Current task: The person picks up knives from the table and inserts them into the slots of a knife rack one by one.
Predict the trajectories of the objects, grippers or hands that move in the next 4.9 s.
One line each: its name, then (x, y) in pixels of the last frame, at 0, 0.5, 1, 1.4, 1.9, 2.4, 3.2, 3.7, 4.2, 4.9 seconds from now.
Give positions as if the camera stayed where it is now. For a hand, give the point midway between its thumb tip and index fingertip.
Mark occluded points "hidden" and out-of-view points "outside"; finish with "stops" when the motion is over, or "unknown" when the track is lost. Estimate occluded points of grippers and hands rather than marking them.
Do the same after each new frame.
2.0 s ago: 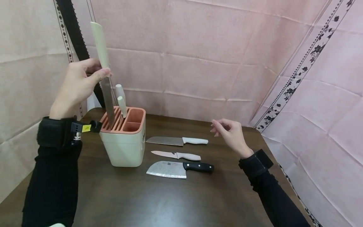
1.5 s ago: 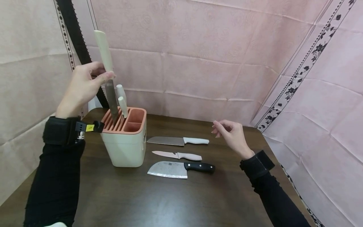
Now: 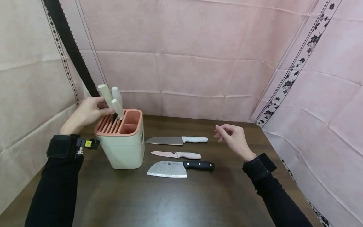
black-handled cleaver: (184, 166) (184, 166) (184, 166) (188, 164) (197, 156) (209, 143) (216, 137) (210, 135) (205, 134) (199, 134)
left hand: (113, 108) (113, 112) (112, 115) (117, 120) (135, 128) (145, 131) (160, 128) (165, 129) (168, 129) (172, 129)
right hand: (215, 131) (210, 154) (207, 167) (211, 163) (221, 147) (223, 120) (224, 110) (217, 109) (211, 107) (204, 107)

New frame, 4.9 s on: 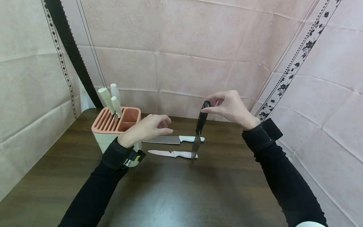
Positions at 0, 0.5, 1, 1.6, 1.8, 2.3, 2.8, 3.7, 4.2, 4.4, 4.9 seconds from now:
black-handled cleaver: (199, 133) (192, 134) (186, 134) (184, 133) (183, 132) (173, 119) (154, 102) (104, 79) (94, 76) (97, 79) (99, 88)
left hand: (170, 128) (175, 128) (180, 128) (187, 126) (186, 125) (175, 110) (152, 90) (98, 61) (88, 58) (91, 61) (95, 73)
right hand: (203, 107) (197, 108) (190, 108) (188, 107) (189, 103) (198, 119) (201, 122) (200, 126) stops

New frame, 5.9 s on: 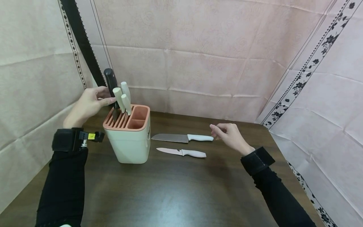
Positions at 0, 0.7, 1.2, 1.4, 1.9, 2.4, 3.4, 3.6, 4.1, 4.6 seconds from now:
pink paring knife: (184, 152) (184, 152) (184, 152) (184, 152) (196, 147) (214, 138) (215, 131) (213, 132) (207, 130) (200, 131)
left hand: (113, 96) (115, 103) (115, 106) (114, 108) (116, 115) (127, 116) (159, 119) (162, 120) (166, 121) (171, 122)
right hand: (211, 131) (208, 146) (199, 155) (200, 157) (213, 149) (225, 128) (220, 115) (217, 114) (211, 112) (203, 112)

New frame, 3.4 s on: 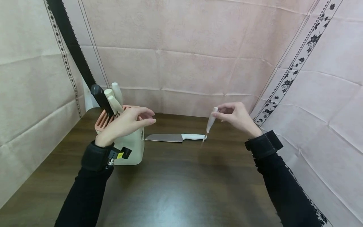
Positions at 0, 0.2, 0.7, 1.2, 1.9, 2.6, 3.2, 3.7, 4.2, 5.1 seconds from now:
pink paring knife: (208, 129) (206, 130) (200, 129) (193, 129) (186, 128) (181, 128) (164, 115) (133, 98) (85, 85) (92, 93)
left hand: (152, 119) (155, 120) (159, 121) (164, 122) (171, 123) (184, 121) (168, 105) (134, 84) (83, 69) (90, 85)
right hand: (213, 113) (210, 113) (203, 111) (196, 111) (188, 109) (183, 109) (196, 119) (203, 126) (204, 129) (205, 131)

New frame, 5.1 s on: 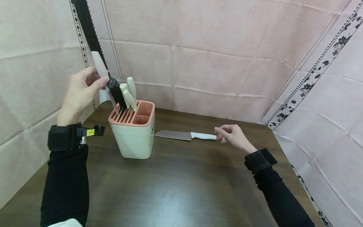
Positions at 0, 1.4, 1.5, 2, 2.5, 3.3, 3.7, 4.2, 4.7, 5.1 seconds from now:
pink paring knife: (107, 86) (116, 108) (116, 109) (117, 112) stops
white-handled santoku knife: (189, 136) (189, 136) (189, 136) (189, 136) (189, 135) (196, 136) (205, 128) (224, 126) (218, 129) (210, 129)
left hand: (106, 78) (114, 99) (114, 101) (116, 104) (113, 112) (124, 118) (142, 119) (160, 120) (171, 120) (177, 121)
right hand: (215, 131) (216, 135) (215, 135) (215, 137) (212, 138) (220, 140) (229, 121) (231, 98) (226, 99) (216, 99)

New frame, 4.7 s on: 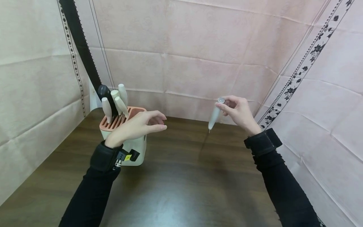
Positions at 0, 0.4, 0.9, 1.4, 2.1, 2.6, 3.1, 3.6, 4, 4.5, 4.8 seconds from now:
white-handled santoku knife: (209, 131) (202, 131) (195, 131) (190, 131) (183, 131) (180, 132) (180, 133) (171, 127) (165, 122) (156, 113) (151, 106)
left hand: (164, 124) (170, 125) (173, 126) (175, 127) (178, 124) (182, 122) (182, 122) (173, 115) (166, 109) (155, 99) (149, 91)
right hand: (216, 103) (207, 103) (199, 103) (194, 102) (186, 101) (183, 102) (184, 102) (199, 110) (205, 116) (204, 120) (206, 121)

